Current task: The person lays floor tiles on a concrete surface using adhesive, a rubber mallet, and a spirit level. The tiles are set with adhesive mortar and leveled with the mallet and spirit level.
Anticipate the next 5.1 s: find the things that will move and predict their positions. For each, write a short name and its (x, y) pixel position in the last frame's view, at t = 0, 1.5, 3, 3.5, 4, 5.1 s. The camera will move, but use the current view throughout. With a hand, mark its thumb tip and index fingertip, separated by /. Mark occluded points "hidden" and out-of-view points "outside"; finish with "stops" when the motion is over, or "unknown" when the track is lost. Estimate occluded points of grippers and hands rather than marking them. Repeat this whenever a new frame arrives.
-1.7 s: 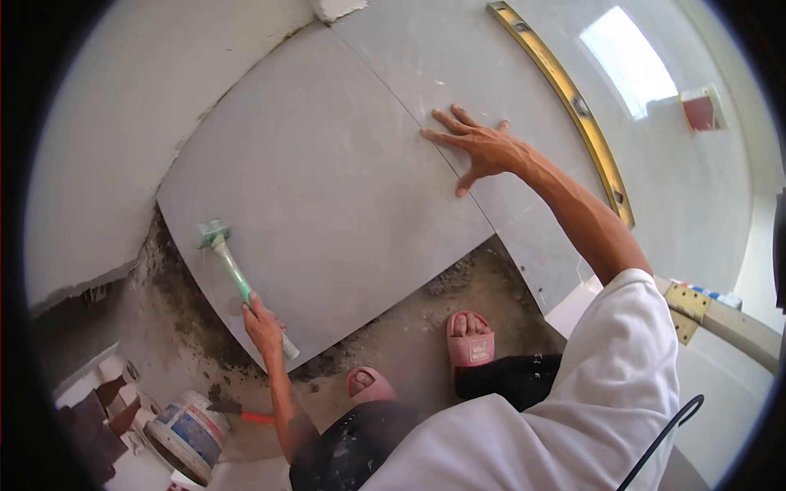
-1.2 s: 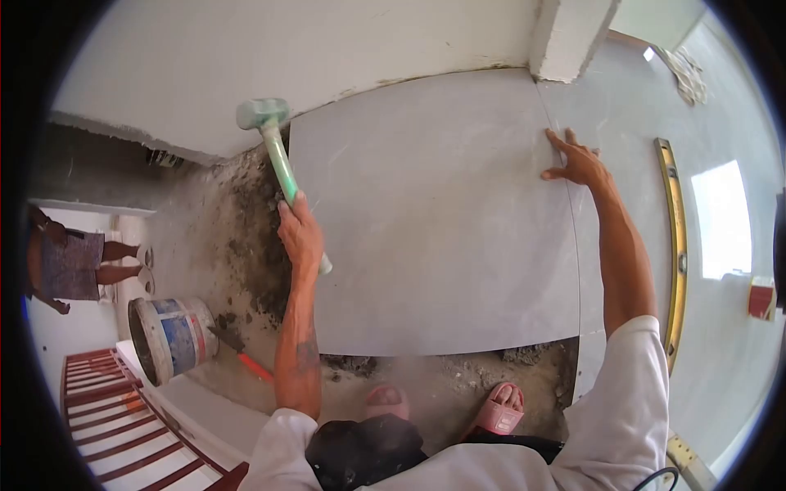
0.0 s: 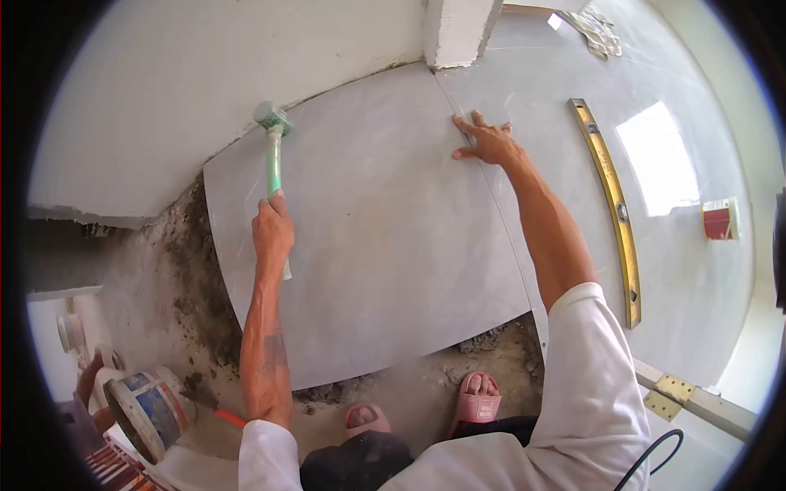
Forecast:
green rubber mallet: (275, 169) (276, 440) hidden hidden hidden (191, 267)
yellow spirit level: (619, 209) (306, 215) hidden hidden hidden (552, 182)
left hand: (278, 191)/(276, 209) (298, 467)/(305, 469) unknown
right hand: (454, 155)/(457, 116) (316, 215)/(307, 206) unknown

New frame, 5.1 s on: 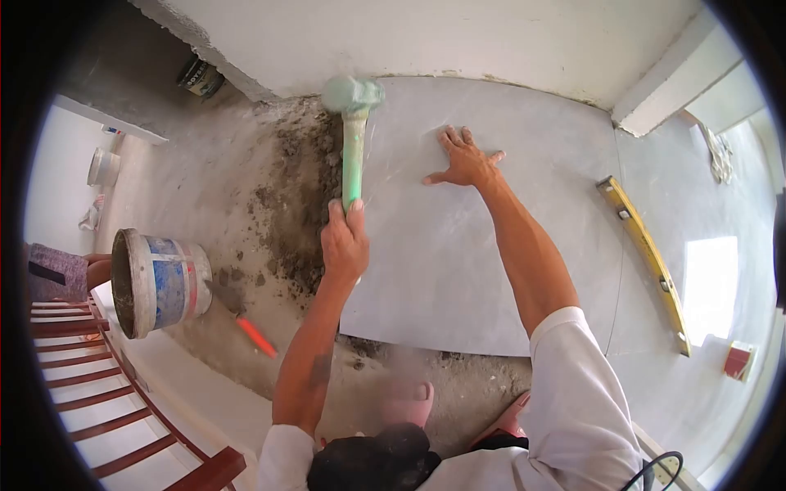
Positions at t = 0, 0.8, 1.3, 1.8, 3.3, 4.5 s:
green rubber mallet: (352, 160) (387, 150) (365, 251) (356, 322) (380, 222) (474, 217)
left hand: (361, 203)/(351, 214) (385, 175)/(372, 189) (365, 295)/(353, 306) (356, 363)/(349, 367) (382, 245)/(375, 260) (469, 245)/(452, 264)
right hand: (429, 183)/(440, 135) (432, 170)/(439, 126) (455, 211)/(461, 179) (592, 299)/(608, 274) (624, 230)/(633, 211) (622, 278)/(626, 247)

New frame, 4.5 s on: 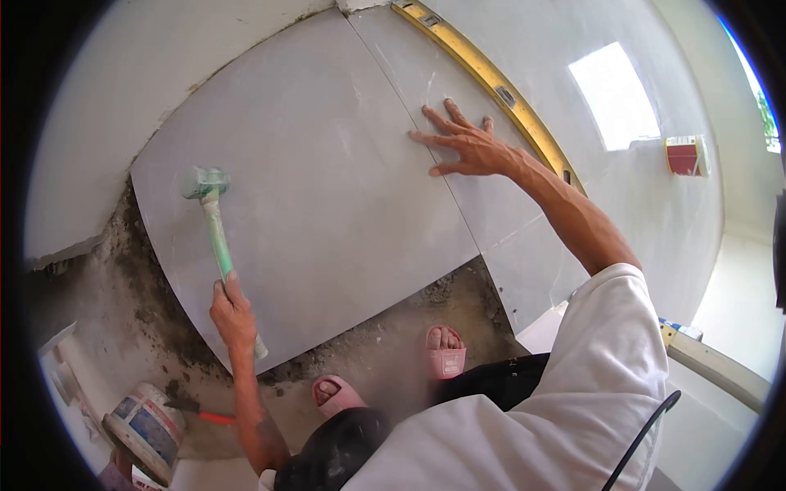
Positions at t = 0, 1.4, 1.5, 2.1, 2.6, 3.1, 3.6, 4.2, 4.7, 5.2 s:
green rubber mallet: (220, 243) (293, 177) (302, 169) (298, 182) (292, 198) stops
left hand: (227, 273)/(237, 292) (299, 224)/(284, 239) (308, 219)/(292, 233) (295, 230)/(272, 227) (360, 368)/(360, 361) (426, 300)/(404, 297) (430, 302)/(405, 296) (444, 307)/(421, 304) (449, 294)/(426, 289) (460, 284)/(451, 272)
right hand: (433, 169)/(417, 131) (412, 130)/(403, 109) (412, 130)/(403, 109) (448, 208)/(435, 169) (439, 231)/(444, 226) (460, 286)/(471, 280) (435, 297)/(450, 285) (454, 306)/(467, 283) (464, 282)/(470, 268) (473, 291)/(486, 272)

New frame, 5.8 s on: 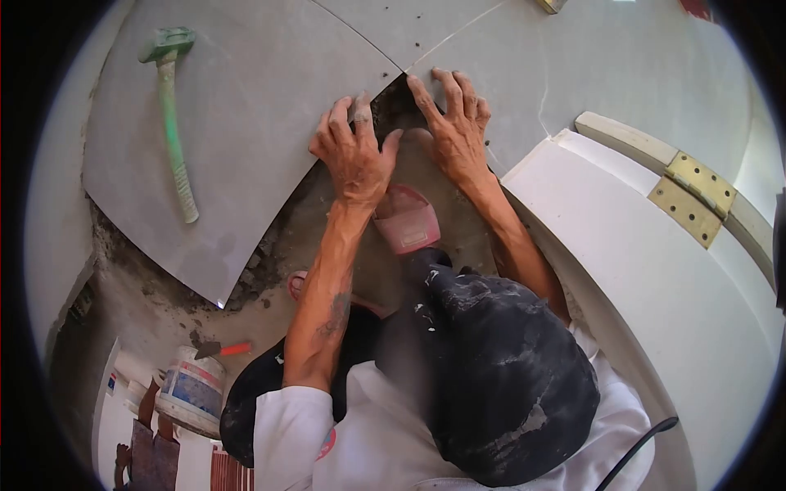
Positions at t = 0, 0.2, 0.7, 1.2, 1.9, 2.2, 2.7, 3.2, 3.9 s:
left hand: (392, 131)/(363, 95) (397, 129)/(357, 84) (384, 107)/(351, 68) (382, 123)/(352, 82) (360, 90)/(353, 70) (362, 94)/(352, 69) (380, 103)/(361, 45) (391, 123)/(393, 64) (328, 140)/(331, 116)
right hand: (414, 131)/(416, 77) (409, 113)/(418, 50) (421, 122)/(412, 59) (422, 84)/(416, 41) (412, 75)/(405, 40) (411, 77)/(398, 36) (418, 94)/(395, 50) (431, 115)/(426, 73) (418, 90)/(412, 62)

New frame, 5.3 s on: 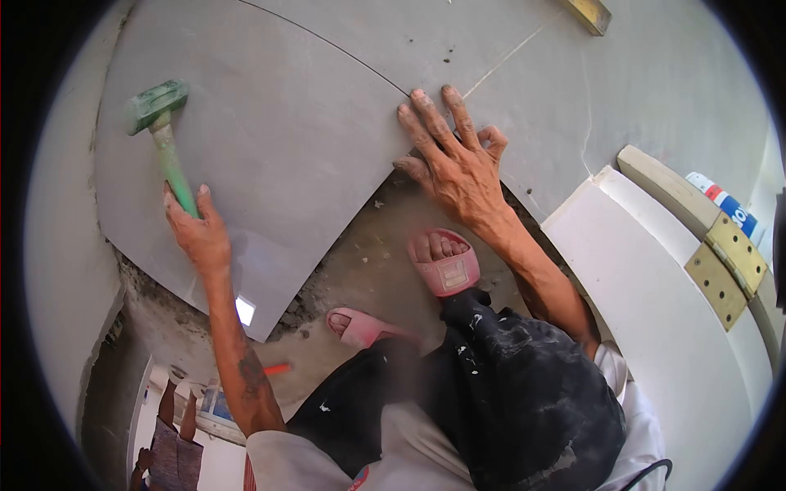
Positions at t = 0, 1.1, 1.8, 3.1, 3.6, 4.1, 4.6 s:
green rubber mallet: (172, 167) (194, 233) (258, 265) (137, 165) (172, 142) (170, 149) (137, 129)
left hand: (202, 186)/(170, 184) (219, 262)/(210, 263) (277, 291)/(268, 286) (161, 186)/(178, 197) (195, 174)/(205, 193) (186, 178)/(201, 197) (159, 158)/(176, 175)
right hand: (412, 155)/(412, 113) (174, 41)/(173, 2) (397, 80)/(313, 35) (263, 6)/outside (248, 12)/outside (214, 42)/(199, 9) unknown

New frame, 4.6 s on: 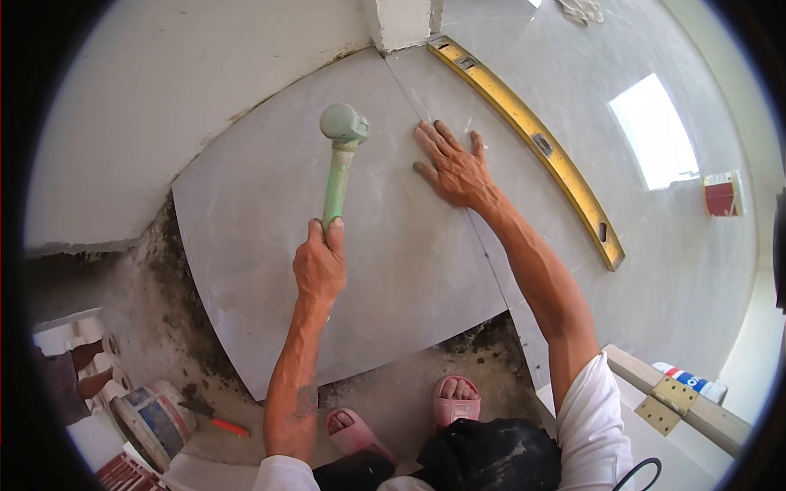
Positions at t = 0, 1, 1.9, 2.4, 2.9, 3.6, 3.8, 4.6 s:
green rubber mallet: (336, 182) (310, 186) (318, 203) (316, 208) (308, 259) (298, 303) (324, 343) (305, 327)
left hand: (338, 219)/(330, 238) (312, 223)/(304, 245) (324, 215)/(324, 243) (324, 219)/(324, 247) (310, 281)/(311, 289) (306, 339)/(300, 343) (316, 374)/(301, 368) (483, 326)/(473, 293)

